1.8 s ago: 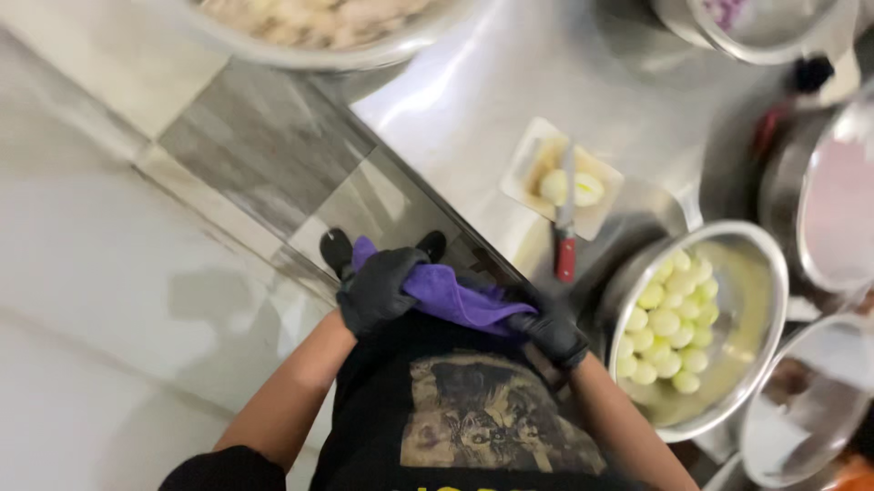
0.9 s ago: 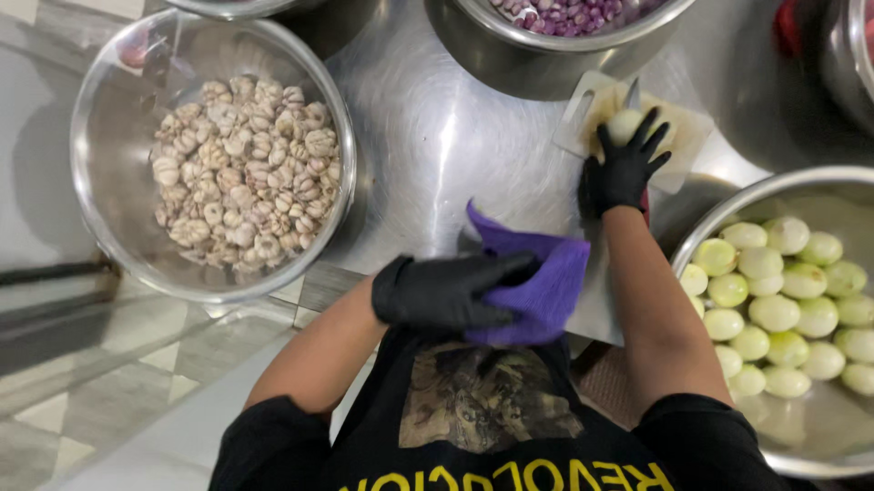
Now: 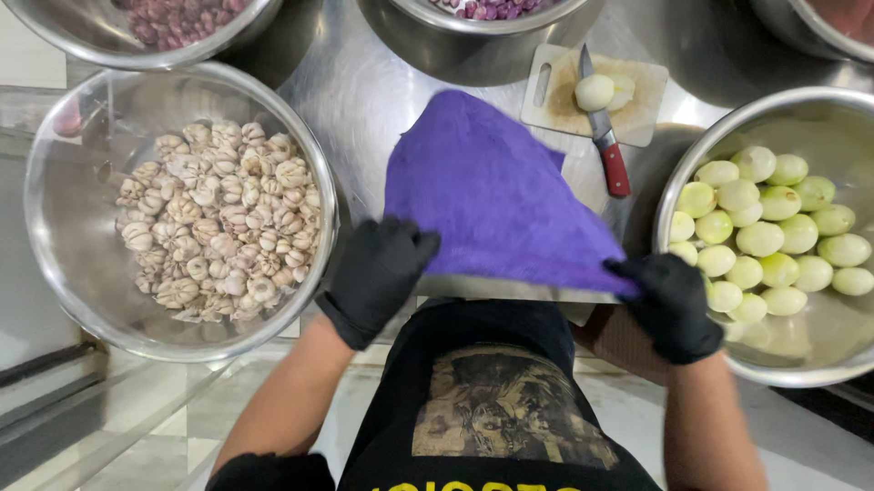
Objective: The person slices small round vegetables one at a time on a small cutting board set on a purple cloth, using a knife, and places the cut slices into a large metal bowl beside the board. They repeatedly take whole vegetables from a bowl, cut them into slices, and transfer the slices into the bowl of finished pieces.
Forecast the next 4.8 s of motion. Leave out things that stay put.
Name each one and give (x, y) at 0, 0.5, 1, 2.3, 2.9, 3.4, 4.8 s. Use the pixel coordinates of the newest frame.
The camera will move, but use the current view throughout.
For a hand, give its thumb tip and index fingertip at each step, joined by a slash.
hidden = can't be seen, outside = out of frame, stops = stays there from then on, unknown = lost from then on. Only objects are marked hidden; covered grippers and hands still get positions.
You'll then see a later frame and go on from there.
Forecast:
purple cloth: (485, 205) (512, 229) (501, 223) stops
small white cutting board: (595, 95) (595, 95) (595, 95) (595, 83) (527, 207) stops
red-handled knife: (601, 128) (601, 128) (601, 128) (601, 128) (601, 128) (541, 239) (577, 175)
peeled onion half: (594, 93) (594, 93) (594, 93) (594, 93) (594, 93) (594, 93) (544, 206)
left hand: (414, 253)/(429, 239) (466, 281)/(453, 230) (479, 279)/(453, 219) (556, 65)/(510, 90) (487, 224)/(474, 216) (480, 228)/(462, 216) (548, 213)/(551, 180)
right hand: (615, 292)/(607, 262) (565, 259)/(589, 232) (531, 217)/(562, 168) (662, 73)/(664, 96) (581, 194)/(594, 196) (550, 276)/(561, 263) (562, 207)/(565, 197)

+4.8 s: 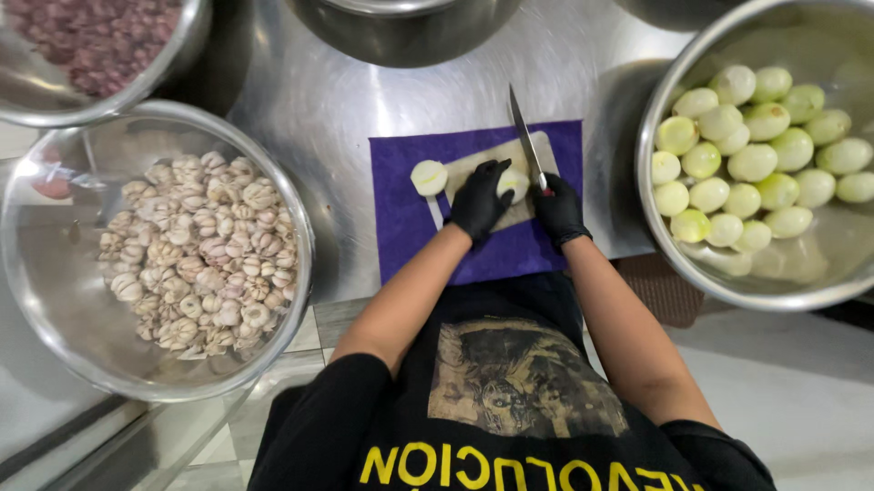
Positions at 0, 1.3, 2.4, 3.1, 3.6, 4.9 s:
red-handled knife: (530, 150) (544, 199) (501, 211) (553, 181) (673, 61) (536, 218)
peeled onion half: (511, 184) (512, 208) (514, 205) stops
left hand: (515, 191)/(512, 157) (524, 233)/(511, 194) (521, 222)/(510, 185) (527, 224)/(511, 189) (518, 224)/(509, 182) (510, 218)/(519, 197)
right hand: (529, 180)/(531, 170) (541, 246)/(551, 233) (515, 251)/(529, 209) (543, 199)/(553, 176) (685, 40)/(655, 70) (533, 251)/(546, 250)

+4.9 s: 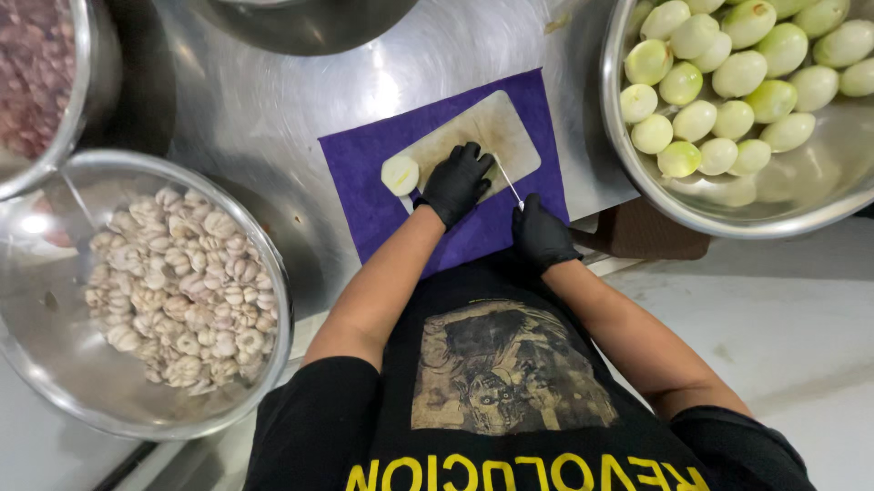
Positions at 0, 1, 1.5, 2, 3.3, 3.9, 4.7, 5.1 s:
red-handled knife: (508, 183) (491, 161) (497, 182) (490, 170) (491, 187) (490, 191) (486, 168) (484, 175)
left hand: (485, 186)/(489, 163) (483, 187)/(483, 167) (483, 183)/(481, 163) (480, 185)/(479, 167) stops
right hand: (517, 214)/(530, 210) (502, 198)/(510, 192) (505, 213)/(518, 208) (500, 203)/(512, 198) (502, 221)/(517, 219) (500, 227)/(513, 221) (495, 205)/(510, 202) (499, 203)/(511, 198)

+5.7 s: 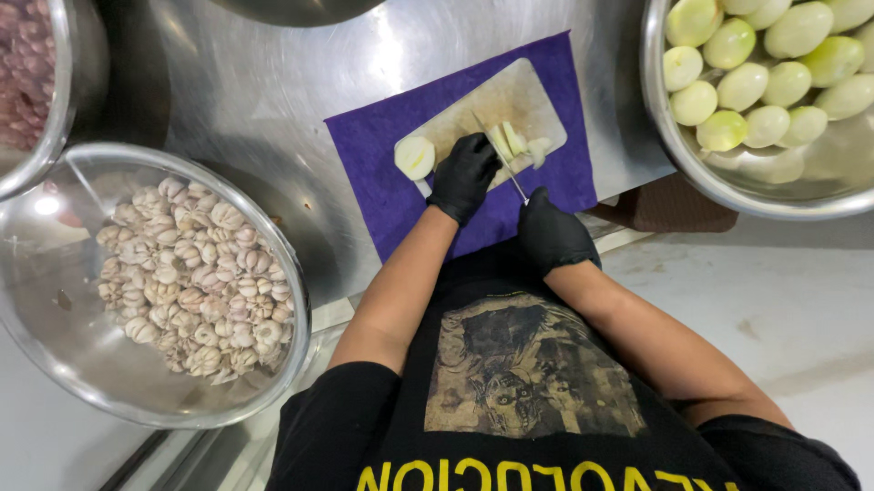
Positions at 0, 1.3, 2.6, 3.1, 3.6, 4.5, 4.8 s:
red-handled knife: (508, 170) (505, 159) (522, 165) (510, 148) (519, 178) (516, 148) (528, 168)
left hand: (498, 166)/(497, 149) (499, 163)/(493, 152) (500, 163)/(496, 156) (500, 166)/(497, 161) (501, 163)/(499, 156) (500, 156)/(493, 152) (444, 168)/(393, 128)
right hand: (526, 208)/(539, 202) (521, 199)/(537, 190) (538, 196)/(548, 182) (518, 184)/(528, 175) (531, 211)/(548, 201) (534, 193)/(543, 182) (548, 181)/(561, 176)

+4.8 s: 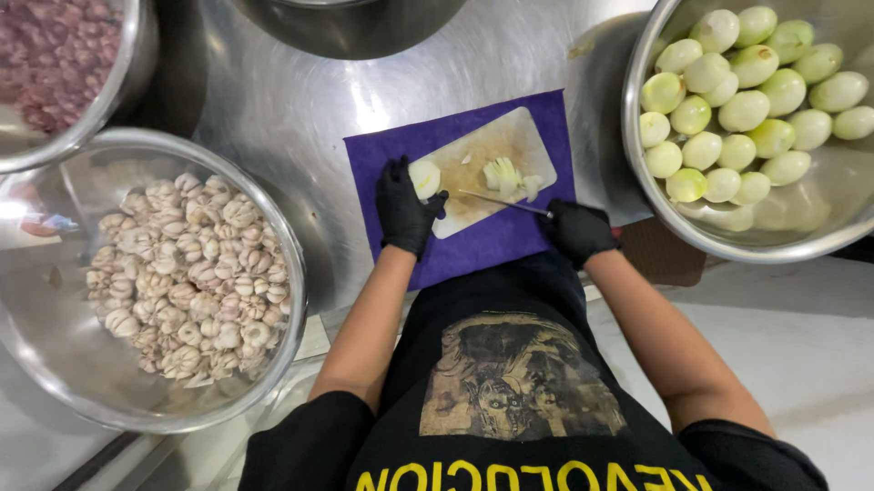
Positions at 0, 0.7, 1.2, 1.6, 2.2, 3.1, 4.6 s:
red-handled knife: (519, 206) (507, 168) (507, 183) (504, 187) (503, 212) (490, 203) (483, 204)
peeled onion half: (423, 179) (463, 192) (463, 184) (463, 180) (474, 193) stops
left hand: (444, 196)/(402, 155) (471, 206)/(452, 163) (459, 180)/(441, 182) (466, 196)/(450, 168) (481, 207)/(478, 188) (474, 210)/(476, 193) (473, 214)/(473, 199)
right hand: (537, 218)/(549, 216) (524, 196)/(536, 193) (519, 221)/(529, 221) (517, 228)/(528, 225) (517, 245)/(532, 242) (506, 230)/(517, 225) (500, 232)/(511, 224)

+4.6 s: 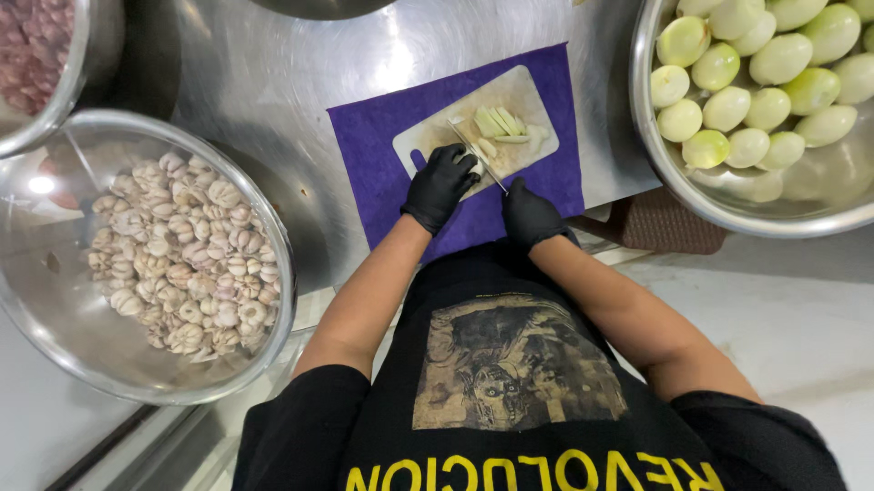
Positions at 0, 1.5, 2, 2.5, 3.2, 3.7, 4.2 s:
red-handled knife: (486, 166) (498, 188) (488, 168) (503, 194) (496, 182) (485, 169) (487, 177)
right hand: (504, 197)/(517, 187) (516, 221)/(532, 215) (504, 205)/(519, 195) (522, 225)/(538, 218) (522, 219)/(538, 210) (510, 206)/(526, 195) (498, 200)/(514, 186)

